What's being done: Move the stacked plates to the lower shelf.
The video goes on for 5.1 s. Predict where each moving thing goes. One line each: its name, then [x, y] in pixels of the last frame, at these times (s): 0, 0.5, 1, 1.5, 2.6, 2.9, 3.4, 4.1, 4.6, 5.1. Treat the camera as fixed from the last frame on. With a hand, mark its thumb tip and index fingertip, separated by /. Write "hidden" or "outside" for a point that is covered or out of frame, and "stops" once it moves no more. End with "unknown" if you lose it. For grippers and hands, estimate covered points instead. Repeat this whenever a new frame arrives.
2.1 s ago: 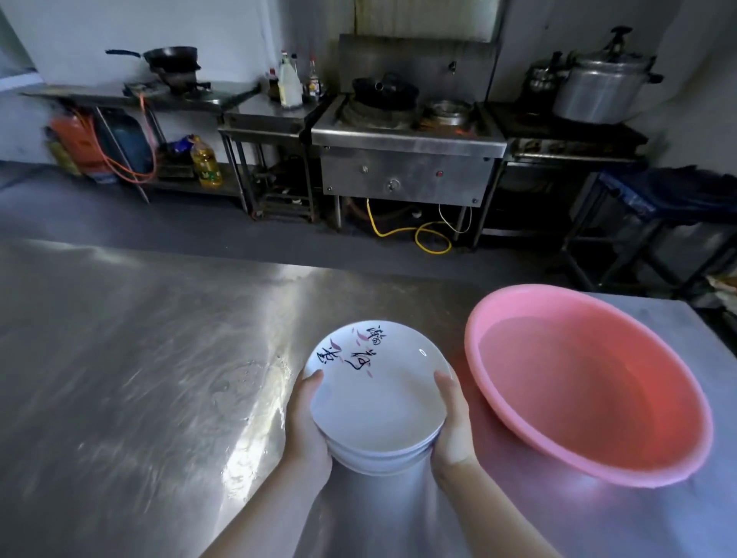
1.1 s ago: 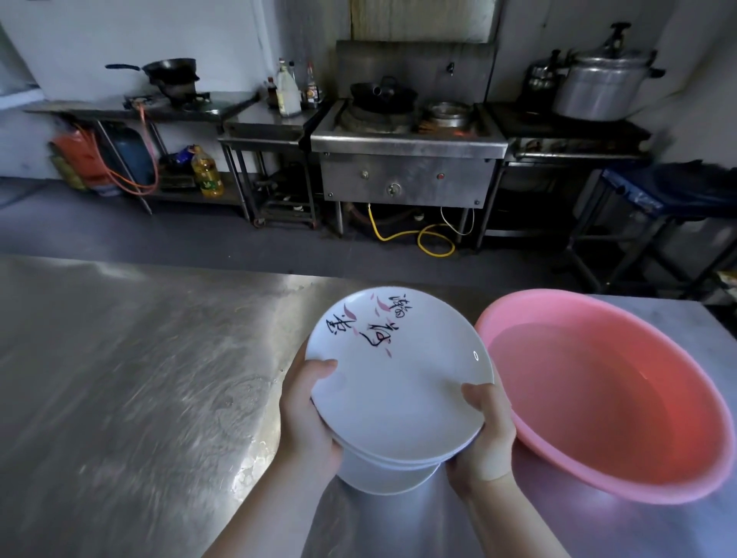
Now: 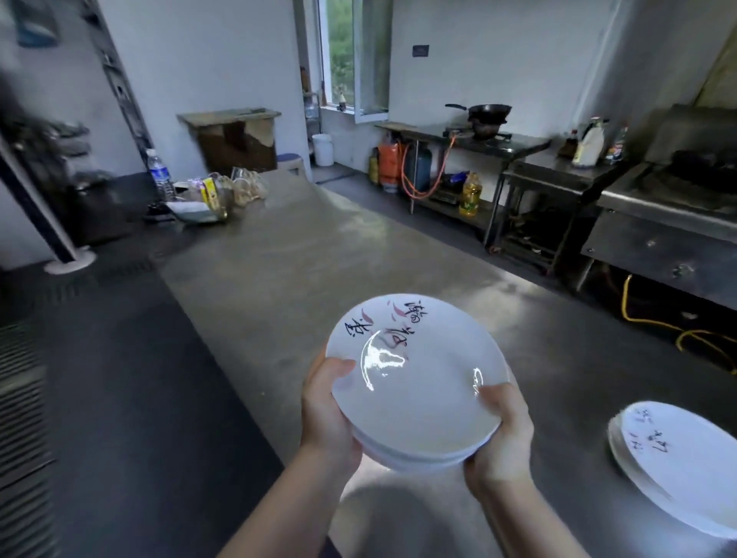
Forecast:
stack of white plates with calligraphy: [417, 380] [215, 350] [123, 310] [19, 312] [115, 312] [147, 341] [218, 375] [270, 384] [258, 374] [186, 318]
left hand: [361, 362]/[377, 348] [144, 344]/[183, 324] [64, 317]/[94, 304] outside/[1, 308] [94, 311]/[116, 304] [129, 339]/[147, 331] [201, 365]/[215, 358] [250, 371]/[260, 364] [238, 369]/[248, 361] [157, 327]/[170, 328]
right hand: [474, 393]/[456, 358] [259, 352]/[247, 326] [155, 299]/[153, 286] [43, 302]/[53, 289] [128, 310]/[148, 301] [154, 344]/[176, 333] [222, 381]/[236, 370] [273, 393]/[285, 388] [261, 383]/[277, 375] [160, 335]/[179, 333]

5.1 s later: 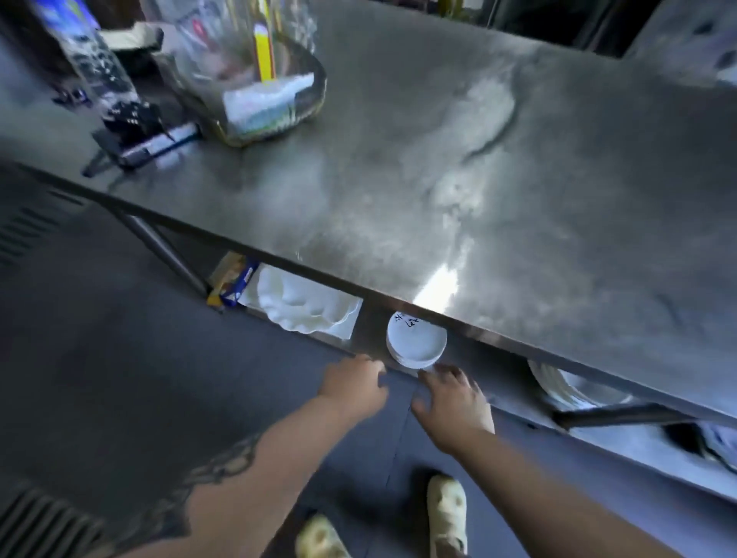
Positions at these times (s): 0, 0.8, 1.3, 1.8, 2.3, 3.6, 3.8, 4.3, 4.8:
left hand: [384, 380]/[385, 366] outside outside outside outside outside outside outside outside
right hand: [415, 392]/[418, 368] outside outside outside outside outside outside outside outside

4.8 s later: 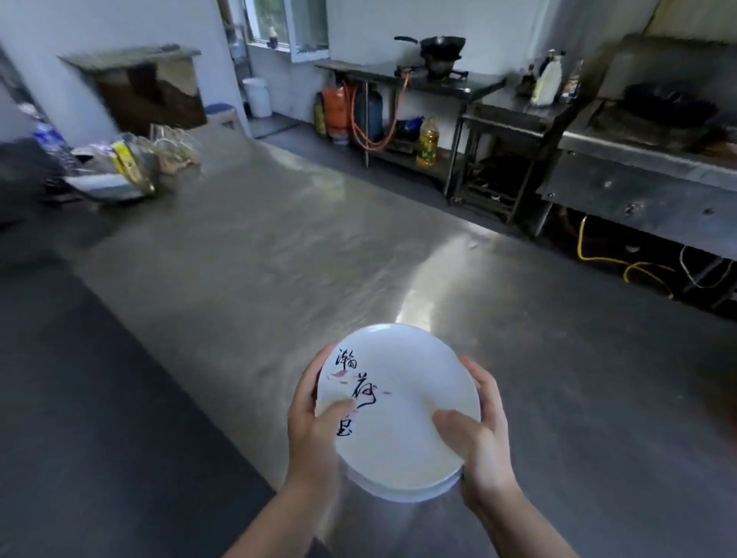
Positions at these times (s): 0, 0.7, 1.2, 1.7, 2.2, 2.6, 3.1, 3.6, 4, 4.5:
stack of white plates with calligraphy: [397, 411] [31, 409] outside outside [54, 361] [139, 369] [213, 370] [231, 366] [238, 363] [241, 362]
left hand: [354, 412]/[343, 351] outside outside outside [19, 360]/[23, 335] [114, 368]/[124, 344] [196, 366]/[202, 347] [214, 355]/[220, 344] [225, 348]/[228, 340] [225, 346]/[230, 338]
right hand: [443, 429]/[452, 364] [70, 407]/[85, 346] [19, 354]/[40, 310] outside [61, 364]/[95, 339] [144, 377]/[165, 357] [216, 378]/[233, 365] [241, 372]/[248, 363] [249, 367]/[252, 360] [249, 366]/[259, 360]

